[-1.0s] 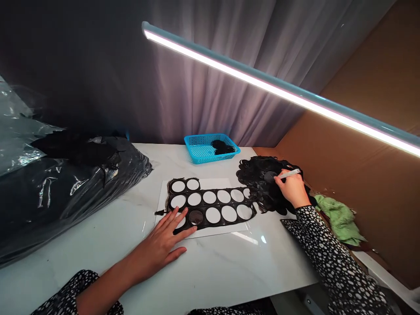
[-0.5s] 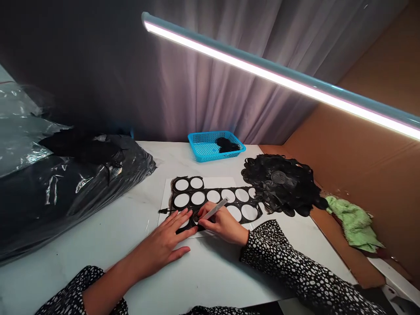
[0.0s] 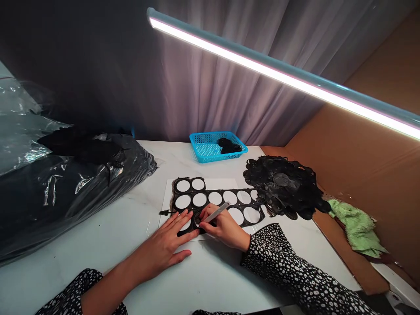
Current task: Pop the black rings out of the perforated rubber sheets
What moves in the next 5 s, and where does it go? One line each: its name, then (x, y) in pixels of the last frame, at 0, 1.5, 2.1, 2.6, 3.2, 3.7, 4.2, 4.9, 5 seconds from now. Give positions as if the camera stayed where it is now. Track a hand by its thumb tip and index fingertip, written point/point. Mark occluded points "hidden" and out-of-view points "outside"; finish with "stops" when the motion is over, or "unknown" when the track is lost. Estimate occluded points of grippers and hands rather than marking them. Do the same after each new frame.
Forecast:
metal tweezers: (215, 214) (231, 192) (228, 202) (269, 173) (235, 219) (226, 253) (265, 173) (220, 169) (208, 175)
bunch of black rubber rings: hidden hidden hidden (249, 175) (217, 217) (226, 196) (233, 178) hidden hidden
left hand: (188, 249)/(202, 230) (210, 226)/(215, 209) (210, 228)/(216, 210) (208, 228)/(216, 211) (202, 241)/(216, 230) (201, 240)/(214, 229) (202, 231)/(214, 216) (196, 210)/(195, 194) (196, 213)/(195, 196)
right hand: (201, 224)/(206, 226) (216, 198)/(218, 199) (214, 206)/(216, 208) (253, 171)/(253, 175) (219, 225)/(220, 227) (216, 232)/(212, 234) (243, 172)/(248, 175) (205, 172)/(209, 174) (194, 183)/(198, 184)

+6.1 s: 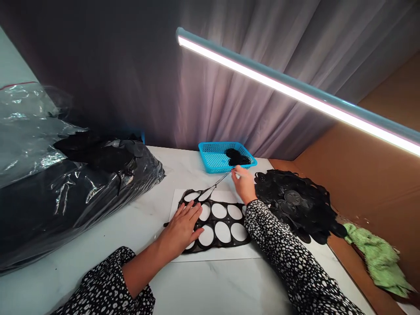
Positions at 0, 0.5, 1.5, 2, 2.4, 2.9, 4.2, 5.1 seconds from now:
metal tweezers: (238, 175) (223, 211) (267, 186) (226, 225) (228, 240) (222, 249) (207, 250) (208, 247)
bunch of black rubber rings: (226, 176) (206, 211) (249, 181) (214, 228) hidden hidden (189, 239) (184, 242)
left hand: (203, 227)/(204, 209) (198, 241)/(205, 224) (196, 241)/(202, 225) (193, 231)/(200, 222) (193, 268)/(204, 251) (193, 267)/(204, 252) (182, 278)/(187, 259) (179, 275)/(185, 259)
right hand: (233, 173)/(232, 176) (207, 216)/(212, 222) (244, 182)/(249, 188) (228, 221)/(229, 222) (210, 245)/(215, 251) (205, 250)/(205, 257) (189, 254)/(192, 259) (188, 254)/(193, 257)

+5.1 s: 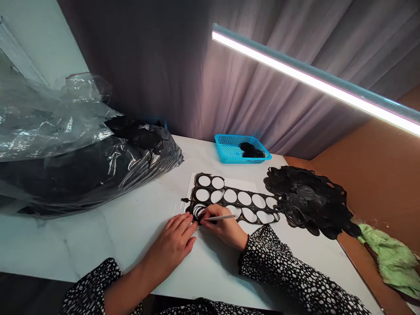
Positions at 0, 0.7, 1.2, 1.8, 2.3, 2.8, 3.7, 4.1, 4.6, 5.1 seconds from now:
metal tweezers: (219, 218) (231, 188) (215, 193) (217, 199) (246, 162) (217, 180) (215, 186) (212, 193) (264, 179) (276, 189)
bunch of black rubber rings: (199, 212) (220, 186) (200, 195) (201, 196) (235, 161) (201, 181) (199, 183) (200, 182) (234, 192) (248, 197)
left hand: (193, 235)/(199, 224) (191, 233)/(200, 224) (201, 221)/(205, 211) (198, 224)/(204, 212) (196, 222)/(204, 212) (201, 205)/(205, 196) (200, 203)/(204, 199) (199, 202)/(203, 202) (218, 192)/(222, 175) (252, 195)/(250, 179)
right hand: (202, 221)/(206, 224) (224, 185)/(225, 190) (203, 198)/(208, 201) (203, 202)/(206, 205) (235, 162)/(237, 167) (203, 187)/(209, 188) (202, 191)/(206, 192) (206, 187)/(207, 188) (243, 185)/(249, 188) (260, 193)/(264, 197)

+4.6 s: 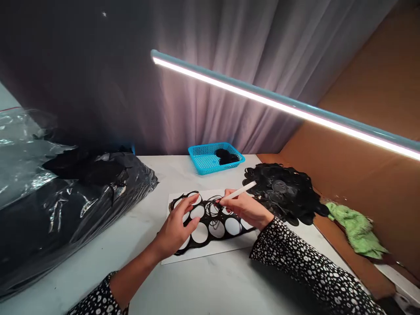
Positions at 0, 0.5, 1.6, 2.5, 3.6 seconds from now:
metal tweezers: (239, 192) (251, 201) (260, 209) (270, 211) (244, 217)
narrow perforated black rubber sheet: (208, 220) (210, 216) (210, 216) (210, 216) (225, 206)
bunch of black rubber rings: (214, 213) (227, 215) (235, 208) (226, 214) (219, 137)
left hand: (198, 217)/(200, 196) (230, 213)/(227, 194) (224, 194)/(226, 184) (223, 203)/(225, 200) (226, 139)/(222, 136)
right hand: (220, 203)/(228, 203) (237, 210)/(243, 211) (256, 215)/(255, 217) (273, 222)/(266, 223) (231, 229)/(236, 224)

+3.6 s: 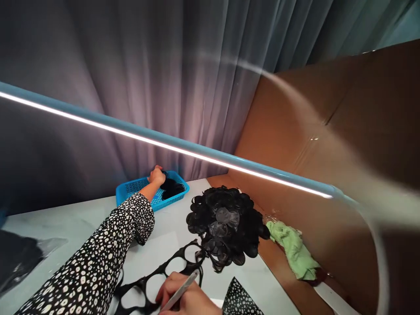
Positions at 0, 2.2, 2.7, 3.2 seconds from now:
metal tweezers: (180, 291) (216, 227) outside outside
left hand: (170, 173)/(166, 170) outside unknown
right hand: outside (203, 233)/(207, 239) (185, 305)/(174, 297) (193, 295)/(182, 268)

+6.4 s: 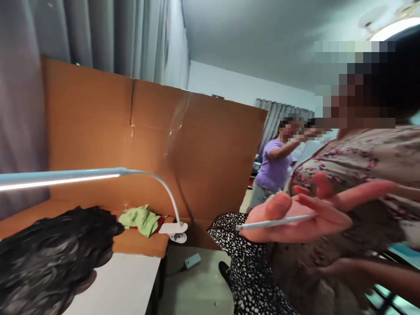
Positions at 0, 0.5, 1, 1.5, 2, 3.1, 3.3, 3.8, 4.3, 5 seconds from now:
metal tweezers: hidden hidden (138, 267) outside outside outside outside outside outside outside

